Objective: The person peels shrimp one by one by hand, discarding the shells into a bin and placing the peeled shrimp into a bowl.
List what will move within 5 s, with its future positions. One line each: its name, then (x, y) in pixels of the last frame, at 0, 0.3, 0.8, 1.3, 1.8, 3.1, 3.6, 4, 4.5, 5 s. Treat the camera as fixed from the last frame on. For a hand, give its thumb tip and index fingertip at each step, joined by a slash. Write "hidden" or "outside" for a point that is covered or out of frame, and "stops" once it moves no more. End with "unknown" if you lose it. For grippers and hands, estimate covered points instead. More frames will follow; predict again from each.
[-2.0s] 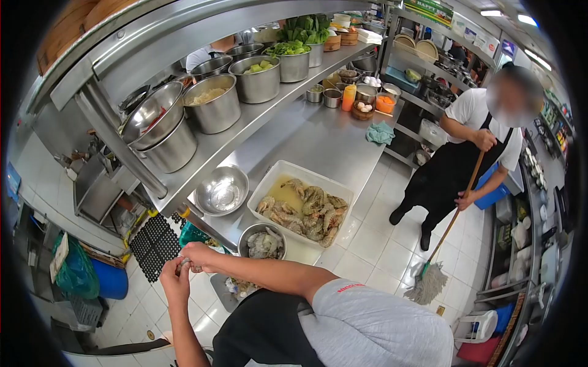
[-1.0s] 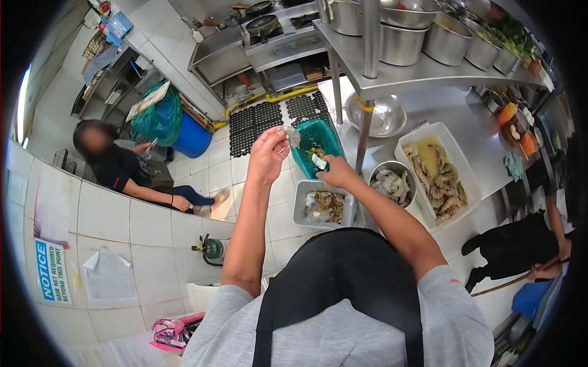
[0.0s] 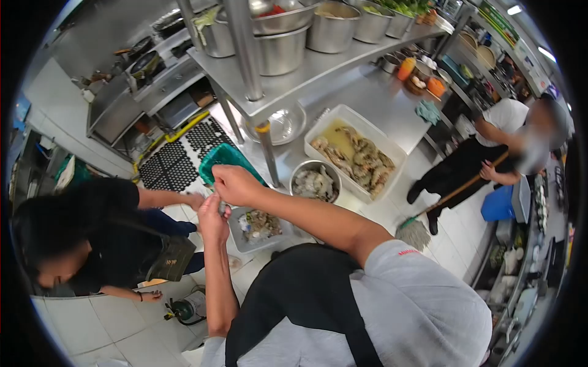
small grey raw shrimp: (221, 204) (211, 187) (315, 171) (323, 179) hidden hidden hidden hidden hidden hidden
left hand: (216, 194)/(223, 191) (214, 191)/(217, 185) (318, 173)/(310, 163) (327, 182)/(322, 176) (327, 182)/(321, 176) (325, 183)/(321, 177) (326, 184)/(320, 177) (326, 183)/(321, 177) (329, 182)/(323, 175) (371, 139)/(363, 137)
right hand: (218, 182)/(223, 181) (235, 192)/(235, 181) (354, 140)/(350, 137) (363, 118)/(360, 118) (341, 162)/(338, 160) (361, 138)/(360, 135) (355, 140)/(356, 134) (361, 150)/(359, 145) (365, 158)/(360, 151) (381, 139)/(375, 128)

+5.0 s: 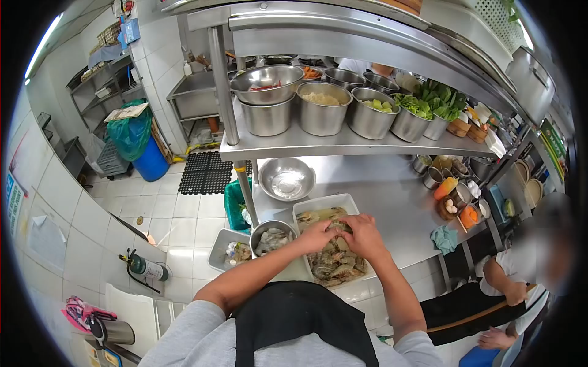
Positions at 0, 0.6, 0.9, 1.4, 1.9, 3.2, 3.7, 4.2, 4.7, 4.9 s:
grey-brown raw shrimp: (338, 227) (349, 226) (353, 238) (336, 228) hidden (200, 205) (196, 199) (198, 196) (200, 197) (198, 192)
left hand: (340, 230)/(339, 227) (345, 218)/(347, 221) (349, 238)/(343, 238) (336, 226)/(338, 230) (216, 199)/(223, 200) (202, 195)/(204, 198) (193, 189)/(193, 192) (198, 191)/(198, 194) (199, 194)/(198, 200) (195, 189)/(196, 194)
right hand: (345, 234)/(344, 221) (356, 233)/(359, 228) (354, 243)/(358, 229) (344, 233)/(345, 230) (221, 206)/(223, 205) (204, 199)/(202, 190) (199, 196)/(202, 193) (202, 190)/(204, 188) stops

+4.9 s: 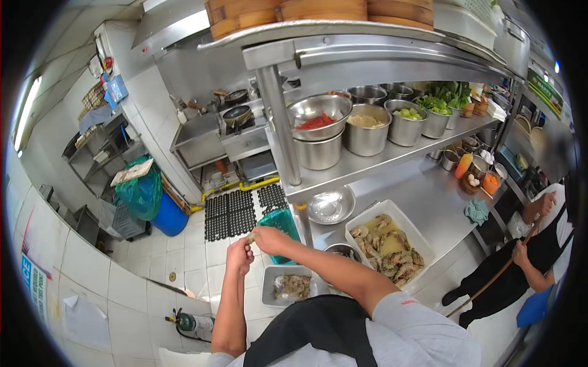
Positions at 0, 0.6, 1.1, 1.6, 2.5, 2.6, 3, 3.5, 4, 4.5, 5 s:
grey-brown raw shrimp: (251, 239) (251, 233) (257, 229) (259, 234) (267, 237) (265, 236) (262, 241) (260, 239) (261, 236) (260, 235) (254, 226)
left hand: (247, 237)/(249, 242) (244, 232)/(244, 239) (253, 231)/(252, 232) (253, 230)/(254, 233) (254, 234)/(255, 231) (255, 235)/(255, 232) (252, 240)/(251, 238) (252, 239)/(253, 234) (251, 235)/(250, 228) (251, 235)/(249, 231) (243, 223)/(243, 222)
right hand: (256, 234)/(257, 235) (255, 222)/(254, 228) (254, 229)/(255, 230) (257, 231)/(259, 231) (262, 229)/(257, 233) (263, 229)/(257, 233) (258, 235)/(255, 236) (255, 233)/(260, 235) (258, 228)/(257, 229) (261, 226)/(261, 226) (261, 224)/(258, 223)

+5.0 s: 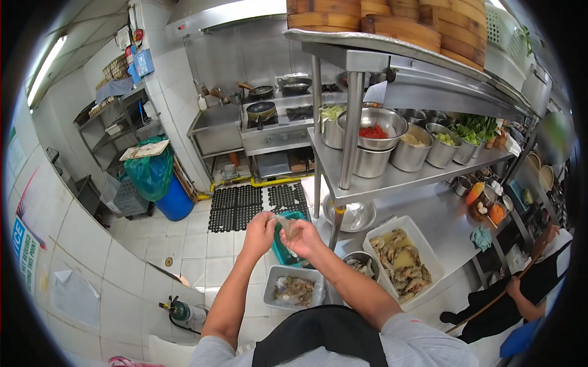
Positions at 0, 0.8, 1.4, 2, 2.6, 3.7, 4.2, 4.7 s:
grey-brown raw shrimp: (284, 224) (261, 218) (280, 245) (277, 239) (278, 241) (354, 261) (360, 265) (361, 265)
left hand: (275, 219)/(273, 219) (253, 212)/(257, 211) (280, 239)/(284, 242) (279, 234)/(284, 236) (280, 230)/(285, 233) (352, 266)/(353, 257) (363, 270)/(365, 261) (363, 269)/(364, 260)
right hand: (292, 223)/(288, 222) (291, 248)/(292, 236) (287, 240)/(289, 238) (282, 229)/(287, 225) (289, 227)/(291, 228) (410, 241)/(408, 236) (411, 281)/(411, 275) (421, 251)/(418, 246)

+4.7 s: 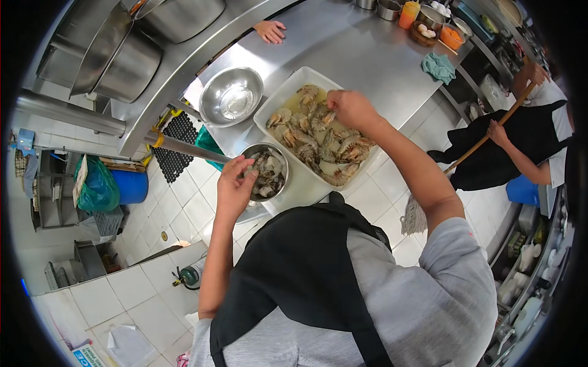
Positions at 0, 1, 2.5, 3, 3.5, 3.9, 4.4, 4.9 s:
grey-brown raw shrimp: hidden hidden (273, 170) (170, 189) (163, 187) (166, 186) (163, 190) (178, 184)
left hand: (254, 173)/(252, 161) (258, 172)/(258, 160) (256, 183)/(258, 172) (167, 194)/(170, 189) (157, 184)/(162, 185) (159, 183)/(166, 184) (161, 184)/(165, 186) (177, 180)/(185, 183)
right hand: (338, 109)/(330, 104) (352, 164)/(352, 158) (266, 170)/(278, 162) (176, 182)/(184, 189) (166, 186)/(165, 180) (164, 184)/(169, 182) (183, 192)/(190, 188) (181, 184)/(174, 178)

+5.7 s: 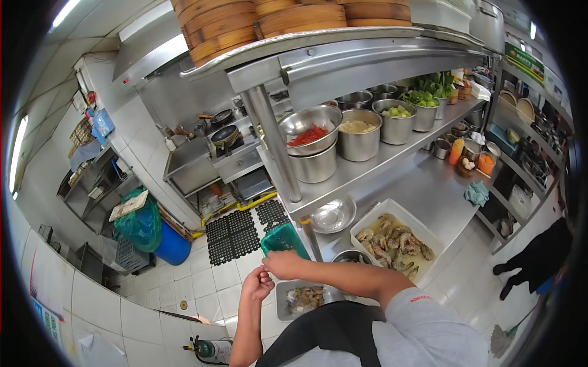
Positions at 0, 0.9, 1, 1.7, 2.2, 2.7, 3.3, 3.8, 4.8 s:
grey-brown raw shrimp: (264, 272) (263, 266) (264, 264) (267, 263) (271, 260) (269, 264) (272, 259) (272, 257) (277, 258)
left hand: (262, 266)/(263, 269) (261, 257)/(264, 266) (262, 258)/(265, 267) (268, 260)/(270, 267) (264, 258)/(268, 259) (266, 258)/(268, 261) (267, 260)/(267, 262) (270, 257)/(270, 259) (267, 259)/(268, 255)
right hand: (270, 270)/(270, 265) (267, 258)/(270, 259) (266, 256)/(270, 258) (270, 261)/(267, 262) (275, 255)/(269, 257) (271, 256)/(268, 256) (270, 259)/(270, 256) (270, 252)/(274, 253) (272, 252)/(271, 254)

